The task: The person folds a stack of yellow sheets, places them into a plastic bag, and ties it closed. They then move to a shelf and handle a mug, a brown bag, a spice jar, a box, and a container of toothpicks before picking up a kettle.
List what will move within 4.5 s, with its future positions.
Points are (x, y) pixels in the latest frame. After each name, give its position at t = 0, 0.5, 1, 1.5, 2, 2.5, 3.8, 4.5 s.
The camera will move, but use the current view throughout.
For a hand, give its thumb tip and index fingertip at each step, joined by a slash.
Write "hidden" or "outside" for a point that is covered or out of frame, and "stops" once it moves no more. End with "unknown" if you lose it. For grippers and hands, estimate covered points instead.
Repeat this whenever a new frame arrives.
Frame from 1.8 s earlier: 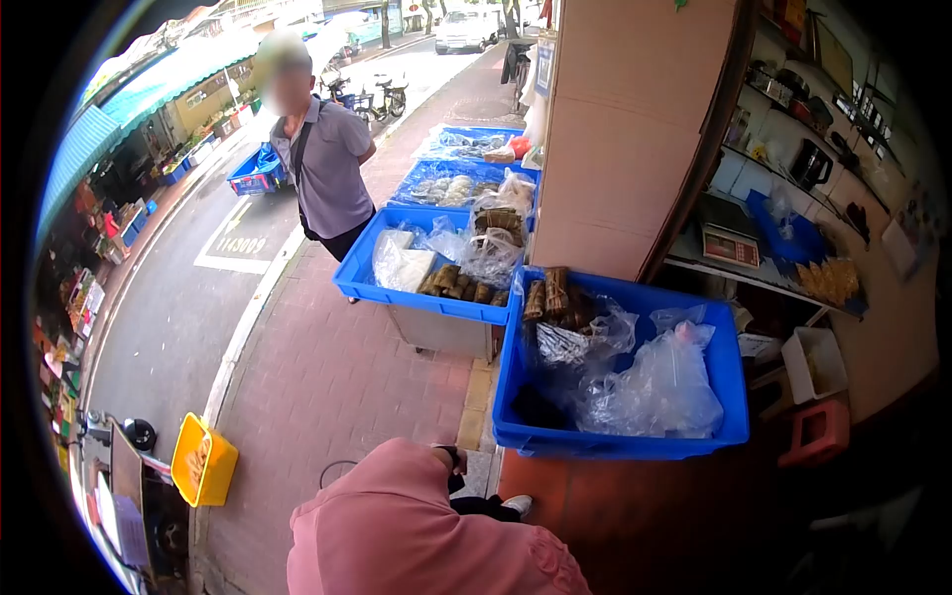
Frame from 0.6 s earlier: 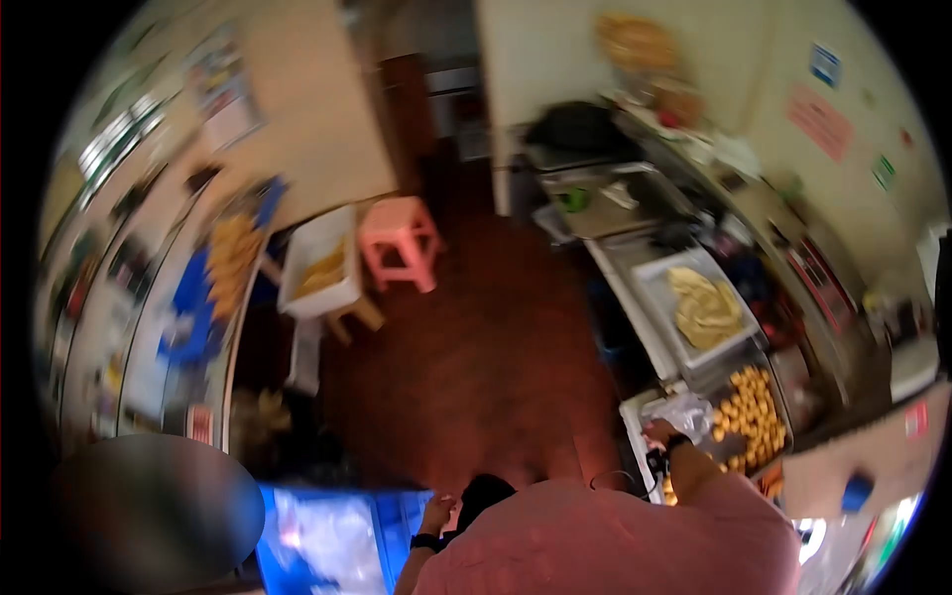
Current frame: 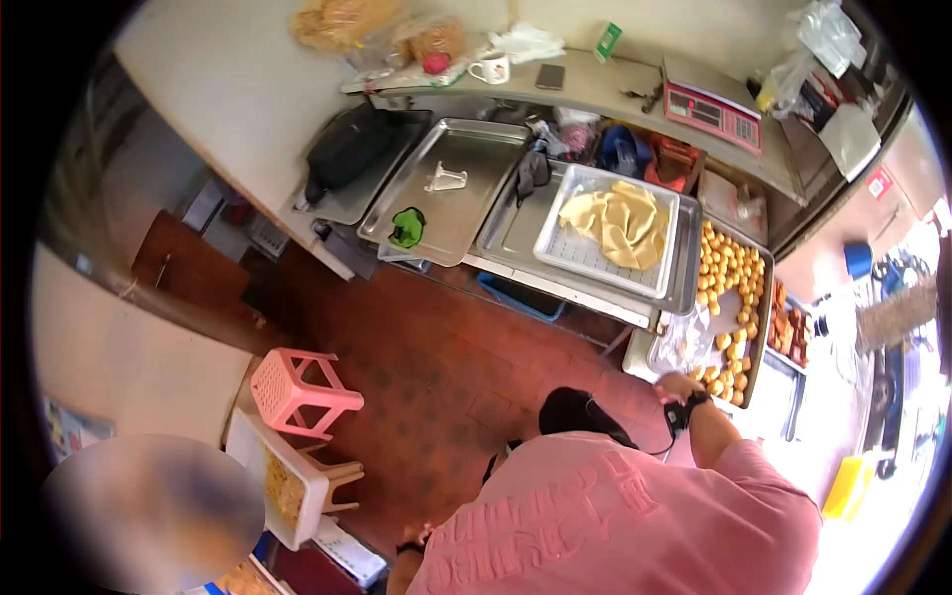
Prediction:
stack of yellow tofu sheets: (617, 225) (617, 225) (617, 225) (617, 225) (622, 223) (671, 131) (643, 192) (626, 210)
dark cloth: (533, 171) (532, 173) (501, 228) (465, 211) stops
left hand: (431, 510)/(431, 511) (415, 351)/(416, 349) (408, 245)/(411, 239) (484, 191)/(494, 177) (633, 265)/(638, 255) (688, 103)/(696, 107) (637, 194)/(648, 206) (630, 205)/(640, 216)
right hand: (653, 387)/(660, 387) (532, 188)/(541, 173) (493, 198)/(493, 200) (595, 320)/(608, 315) (632, 436)/(642, 438) (685, 307)/(688, 303) (619, 202)/(622, 197) (611, 213)/(625, 218)

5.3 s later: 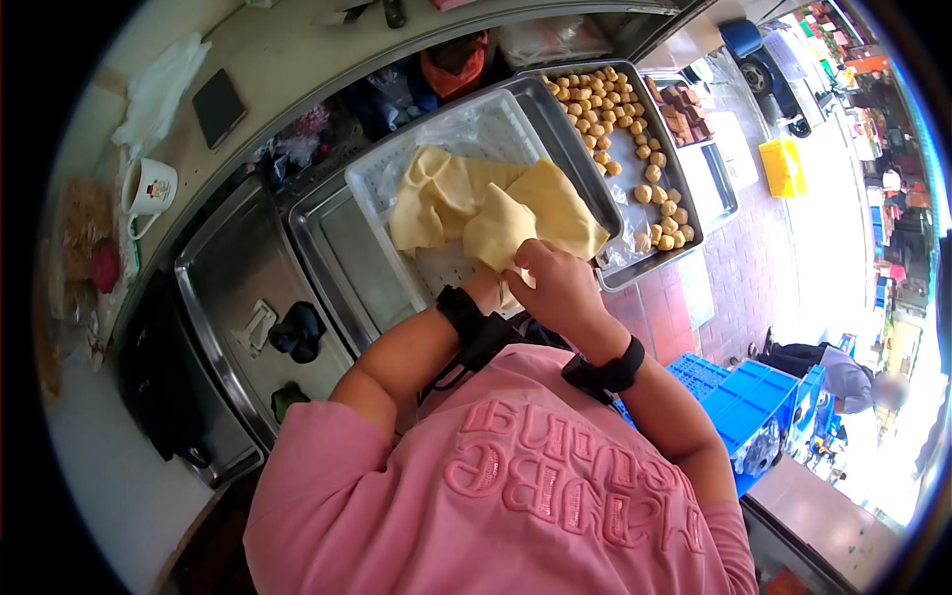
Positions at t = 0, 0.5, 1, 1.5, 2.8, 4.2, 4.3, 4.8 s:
stack of yellow tofu sheets: (513, 216) (514, 231) (496, 224) (582, 205) (683, 195) (360, 130) (408, 147) (527, 151)
left hand: (510, 226)/(536, 229) (452, 208)/(503, 211) (423, 213)/(419, 211) (543, 192)/(559, 197) (794, 141)/(805, 144) (339, 128)/(388, 110) (420, 128)/(473, 120) (533, 107)/(566, 93)
right hand: (517, 269)/(525, 260) (596, 220)/(570, 219) (792, 205)/(776, 187) (576, 237)/(580, 187) (677, 250)/(663, 115) (633, 237)/(626, 230) (624, 232)/(617, 223) (608, 201)/(599, 199)

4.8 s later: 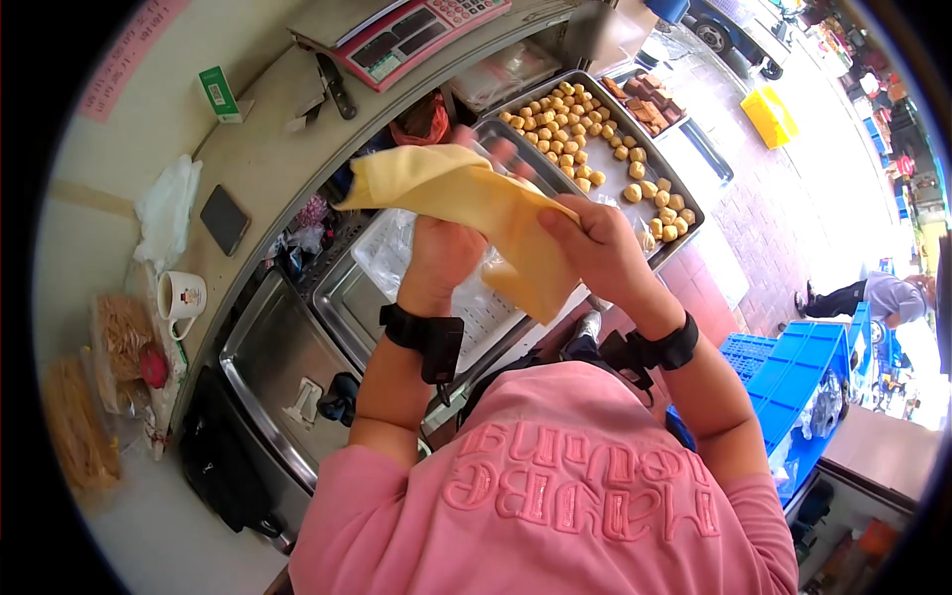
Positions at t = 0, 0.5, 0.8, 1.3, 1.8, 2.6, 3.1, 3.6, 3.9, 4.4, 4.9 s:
stack of yellow tofu sheets: (469, 201) (487, 267) (515, 242) (543, 249) (561, 174) (556, 239) (561, 233) (571, 232) (556, 255) (571, 237) (560, 240)
left hand: (453, 165)/(486, 138) (464, 275)/(493, 263) (442, 207)/(476, 195) (504, 255)/(501, 249) (536, 194)/(532, 180) (513, 196)/(504, 189) (518, 196)/(516, 190) (540, 212)/(538, 206) (508, 243)/(507, 237) (562, 212)/(560, 207) (520, 191)/(518, 182)
right hand: (541, 222)/(540, 221) (514, 316)/(520, 309) (585, 243)/(560, 230) (583, 284)/(581, 286) (627, 232)/(614, 230) (608, 208)/(607, 200) (592, 230)/(592, 224) (586, 215)/(578, 186) (576, 236)/(559, 207) (586, 219)/(585, 201) (588, 231)/(589, 226)

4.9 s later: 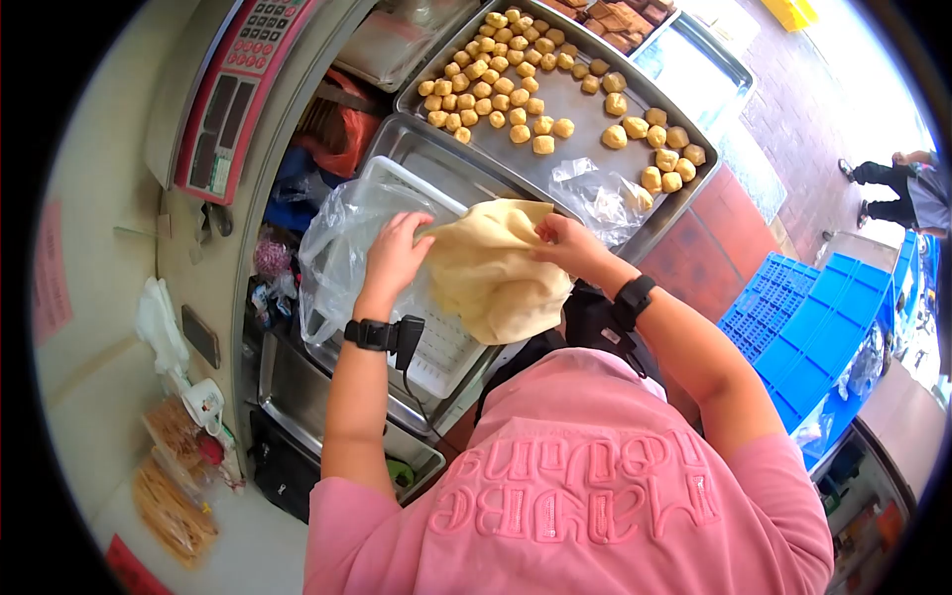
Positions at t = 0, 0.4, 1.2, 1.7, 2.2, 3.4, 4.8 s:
stack of yellow tofu sheets: (498, 271) (509, 270) (497, 323) (492, 316) (407, 407) (154, 480) (525, 284)
left hand: (432, 226)/(429, 212) (518, 208)/(502, 211) (469, 277)/(482, 266) (476, 296)/(474, 271) (375, 382)/(327, 355) (103, 501)/(95, 484) (495, 264)/(486, 256)
right hand: (535, 245)/(540, 231) (544, 232)/(551, 223) (487, 297)/(483, 289) (496, 259)/(494, 243) (411, 356)/(376, 330) unknown

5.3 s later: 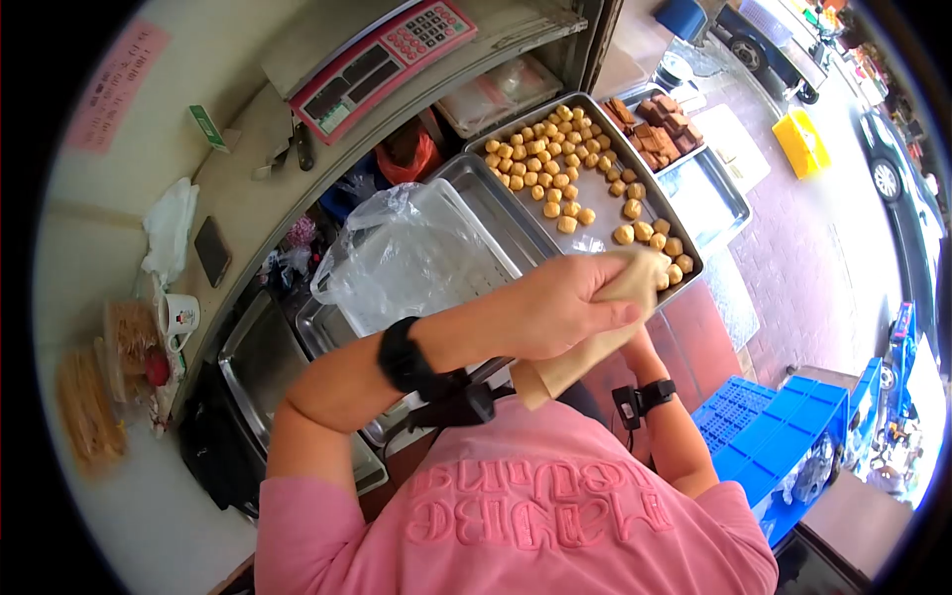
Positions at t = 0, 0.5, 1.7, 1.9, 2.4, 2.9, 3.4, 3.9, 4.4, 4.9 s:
stack of yellow tofu sheets: (592, 339) (545, 287) (375, 233) (396, 282) (480, 208) (519, 276) (494, 333) (630, 418) (785, 461) (748, 373)
clear plastic bag: (399, 256) (399, 256) (241, 297) (319, 220) (518, 254) (561, 260) (529, 284) (677, 334) (771, 377) (729, 306)
white perforated plastic tray: (424, 268) (424, 268) (424, 268) (424, 268) (424, 268) (424, 268) (424, 268) (441, 291) (441, 301) (451, 277)
left hand: (631, 306)/(631, 289) (451, 288)/(448, 262) (190, 441)/(167, 394) (262, 375)/(224, 325) (319, 395)/(258, 315) (365, 267)/(391, 245) (386, 264)/(395, 239) (420, 393)/(409, 386) (357, 383)/(375, 368) (393, 345)/(384, 333)
right hand: (603, 305)/(600, 299) (545, 278)/(540, 268) (333, 238)/(327, 217) (369, 298)/(360, 274) (473, 206)/(467, 174) (620, 292)/(617, 252) (630, 324)/(631, 286) (770, 411)/(787, 376) (836, 434)/(855, 402) (783, 374)/(793, 336)

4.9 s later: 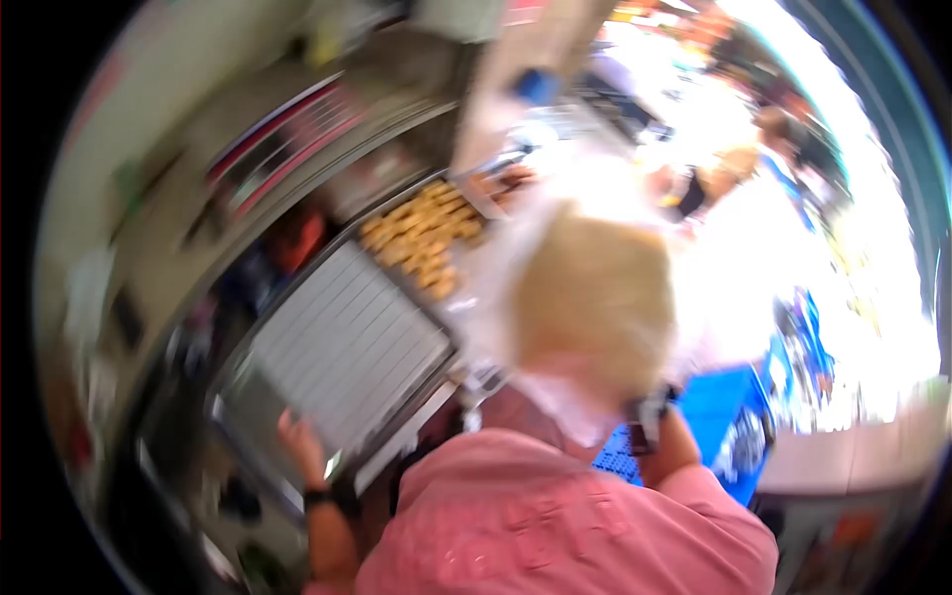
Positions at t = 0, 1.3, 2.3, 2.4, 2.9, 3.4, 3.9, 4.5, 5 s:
stack of yellow tofu sheets: (592, 305) (325, 315) (325, 315) (325, 315) (342, 310) (350, 322) stops
clear plastic bag: (580, 290) (366, 350) (368, 326) (373, 325) (364, 323) (385, 335) stops
dark cloth: (238, 498) (238, 498) (238, 498) (238, 498) (238, 498) (238, 498) (238, 494) (236, 457) (486, 535)
left hand: (301, 414)/(291, 404) (391, 426)/(394, 396) (380, 444)/(381, 429) (387, 452)/(386, 441) (348, 353)/(341, 367) (359, 397)/(356, 399) (260, 500)/(243, 499) (229, 458)/(220, 445) (506, 563)/(503, 534)
right hand: (641, 322)/(640, 294) (426, 329)/(409, 331) (438, 295)/(444, 293) (443, 282)/(451, 278) (426, 306)/(426, 287) (446, 266)/(436, 261) (508, 281)/(503, 275) (463, 459)/(460, 448) (519, 585)/(515, 575)

